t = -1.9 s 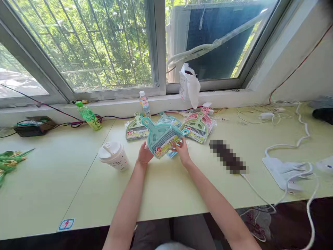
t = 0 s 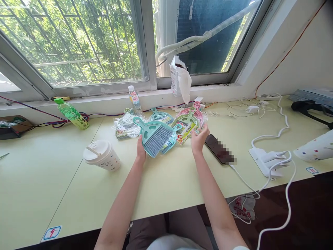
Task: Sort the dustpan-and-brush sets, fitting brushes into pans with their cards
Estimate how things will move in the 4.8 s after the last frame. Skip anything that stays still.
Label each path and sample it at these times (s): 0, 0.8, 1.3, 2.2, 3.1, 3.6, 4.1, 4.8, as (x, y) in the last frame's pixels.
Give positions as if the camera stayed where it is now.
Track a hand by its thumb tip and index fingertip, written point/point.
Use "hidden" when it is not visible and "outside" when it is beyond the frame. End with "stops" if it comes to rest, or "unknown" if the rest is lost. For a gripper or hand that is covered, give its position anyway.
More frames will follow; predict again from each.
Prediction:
teal dustpan: (152, 135) (164, 140) (151, 142) (155, 146) (160, 144) (159, 142) (159, 143) (168, 161)
teal hand brush: (156, 135) (166, 144) (184, 140) (177, 146) (161, 143) (160, 142) (160, 142) (168, 159)
yellow printed label card: (186, 133) (185, 142) stops
left hand: (141, 134)/(147, 132) (161, 142)/(164, 140) (137, 135)/(143, 135) (145, 135)/(149, 139) (153, 138)/(154, 138) (152, 137)/(153, 138) (151, 137)/(153, 137) (166, 148)/(168, 149)
right hand: (195, 129)/(204, 122) (167, 139)/(168, 139) (184, 130)/(186, 132) (175, 134)/(177, 137) (213, 141)/(229, 135) (207, 147)/(217, 137) (215, 145)/(225, 138) (169, 143)/(168, 144)

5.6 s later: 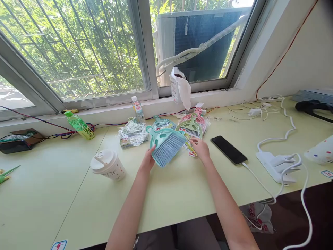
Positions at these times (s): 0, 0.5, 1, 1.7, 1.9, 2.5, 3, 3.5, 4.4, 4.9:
teal dustpan: (164, 144) (154, 140) (164, 142) (162, 142) (161, 142) (171, 140) (175, 140) (166, 144) (166, 140) (169, 137)
teal hand brush: (166, 144) (158, 140) (166, 142) (165, 143) (164, 142) (173, 140) (176, 140) (168, 144) (167, 141) (171, 138)
yellow printed label card: (190, 145) (189, 142) (173, 145) (173, 146) (172, 146) (180, 143) (183, 143) (174, 146) (172, 144) (176, 142)
clear plastic bag: (133, 132) (133, 132) (133, 132) (133, 132) (133, 132) (134, 137) (137, 140) (143, 138) (154, 131) (167, 136)
left hand: (156, 145)/(159, 145) (156, 149)/(153, 142) (168, 153)/(165, 144) (168, 152)/(163, 144) (167, 152)/(163, 143) (136, 147)/(141, 141) (134, 151)/(141, 143) (150, 147)/(151, 141) (150, 143)/(152, 137) (170, 151)/(171, 145)
right hand: (189, 140)/(189, 140) (191, 140)/(192, 136) (173, 145)/(178, 149) (176, 143)/(184, 136) (172, 146)/(171, 144) (180, 143)/(180, 141) (182, 143)/(183, 142) (175, 146)/(175, 144) stops

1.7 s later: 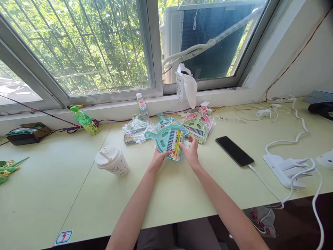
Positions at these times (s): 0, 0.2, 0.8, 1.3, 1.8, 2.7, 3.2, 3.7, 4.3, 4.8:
teal dustpan: (166, 140) (165, 140) (175, 138) (179, 139) (170, 142) (170, 138) (174, 136) (174, 135) stops
teal hand brush: (169, 141) (168, 140) (177, 139) (180, 139) (172, 142) (171, 139) (175, 137) (175, 137) stops
yellow printed label card: (177, 144) (176, 144) (184, 141) (187, 142) (179, 144) (177, 143) (181, 141) stops
clear plastic bag: (136, 129) (136, 129) (137, 134) (141, 137) (147, 135) (158, 129) (171, 134) (173, 135) stops
left hand: (172, 151)/(167, 142) (171, 150)/(167, 142) (140, 145)/(144, 139) (137, 148)/(144, 141) (154, 145)/(154, 138) (154, 141)/(156, 135) (174, 149)/(175, 144) (174, 148)/(156, 139) (172, 150)/(154, 140) (170, 150)/(167, 140)
right hand: (180, 142)/(188, 135) (176, 145)/(175, 143) (184, 142)/(184, 140) (186, 142)/(187, 141) (179, 145)/(179, 143) stops

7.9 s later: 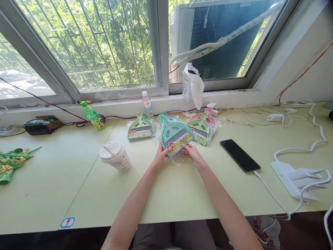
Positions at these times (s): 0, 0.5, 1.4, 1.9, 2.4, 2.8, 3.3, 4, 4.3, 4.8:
teal dustpan: (174, 135) (168, 139) (172, 143) (175, 137) (226, 139) (263, 140) (257, 141) (247, 142) stops
teal hand brush: (175, 136) (168, 139) (172, 142) (175, 138) (226, 139) (263, 139) (257, 140) (247, 142) stops
yellow printed label card: (179, 144) (168, 142) (172, 151) (174, 147) (228, 148) (267, 148) (262, 148) (253, 148) stops
clear plastic bag: (175, 138) (168, 140) (172, 143) (175, 139) (227, 140) (263, 141) (258, 142) (248, 143) stops
teal dustpan: hidden (171, 150) (171, 150) (171, 150) (171, 150) (171, 150) (171, 150) (168, 139) (170, 138) (169, 134)
teal hand brush: hidden (173, 148) (173, 148) (173, 148) (173, 148) (173, 148) (173, 148) (169, 141) (171, 139) (171, 135)
yellow printed label card: hidden (165, 155) (165, 155) (165, 155) (165, 155) (165, 155) (165, 155) (167, 150) (171, 147) (173, 144)
clear plastic bag: hidden (169, 153) (169, 153) (169, 153) (169, 153) (169, 153) (169, 153) (168, 142) (171, 140) (171, 138)
left hand: (173, 148)/(167, 139) (157, 145)/(160, 142) (164, 148)/(167, 147) (165, 143)/(166, 146) (165, 147)/(164, 140) (158, 143)/(159, 145) (159, 140)/(160, 139) (160, 142)/(161, 140) (161, 142)/(163, 140) (161, 142)/(161, 136)
right hand: (182, 143)/(180, 146) (186, 142)/(187, 132) (185, 146)/(184, 138) (185, 145)/(189, 140) unknown

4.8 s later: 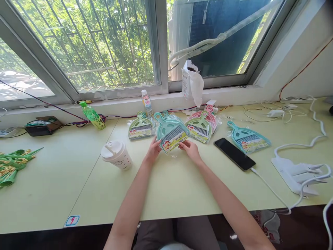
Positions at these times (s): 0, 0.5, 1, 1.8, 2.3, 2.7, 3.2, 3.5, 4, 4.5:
teal dustpan: (170, 133) (174, 138) (183, 133) (170, 137) (179, 146) (163, 140) (169, 152) (169, 152) (166, 149) (179, 158)
teal hand brush: (171, 133) (176, 138) (185, 134) (172, 139) (182, 148) (198, 143) (193, 151) (195, 151) (194, 152) (179, 156)
yellow printed label card: (174, 142) (179, 141) (189, 136) (181, 146) (183, 145) (184, 144) (184, 144) (184, 144) (184, 144) hidden
clear plastic bag: (171, 136) (172, 137) (143, 127) stops
left hand: (162, 140)/(162, 135) (159, 137)/(164, 137) (157, 137)/(161, 136) (166, 144)/(164, 139) (173, 150)/(174, 142) (147, 135)/(152, 136) (157, 140)/(159, 143) (158, 141)/(159, 143) (158, 140)/(158, 140) (176, 147)/(177, 145)
right hand: (179, 142)/(180, 144) (183, 141)/(186, 136) (192, 138)/(195, 132) (182, 144)/(183, 134) (184, 145)/(185, 144) (203, 134)/(202, 135) (194, 143)/(198, 146) (201, 143)/(202, 142) (199, 140)/(199, 140) (183, 143)/(186, 142)

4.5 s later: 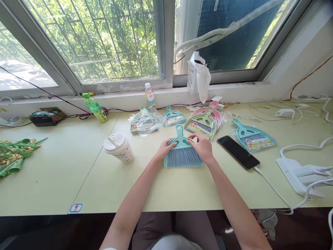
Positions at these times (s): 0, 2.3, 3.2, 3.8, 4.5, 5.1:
teal dustpan: (182, 153) (175, 136) (178, 137) (185, 135) (175, 140) (176, 136)
teal hand brush: (183, 151) (177, 137) (179, 137) (186, 136) (177, 140) (178, 136)
yellow printed label card: hidden (178, 140) (183, 140) (191, 138) (181, 144) (182, 141)
clear plastic bag: (146, 122) (146, 122) (146, 124) (155, 139) (155, 130) (157, 117)
left hand: (178, 143)/(180, 141) (175, 143)/(169, 134) (160, 133)/(160, 129) (153, 137)/(156, 136) (156, 135)/(162, 133) (154, 133)/(144, 125)
right hand: (186, 139)/(189, 138) (184, 138)/(197, 130) (185, 141)/(185, 137) (190, 139)/(192, 135) (184, 143)/(183, 138) (184, 141)/(184, 136)

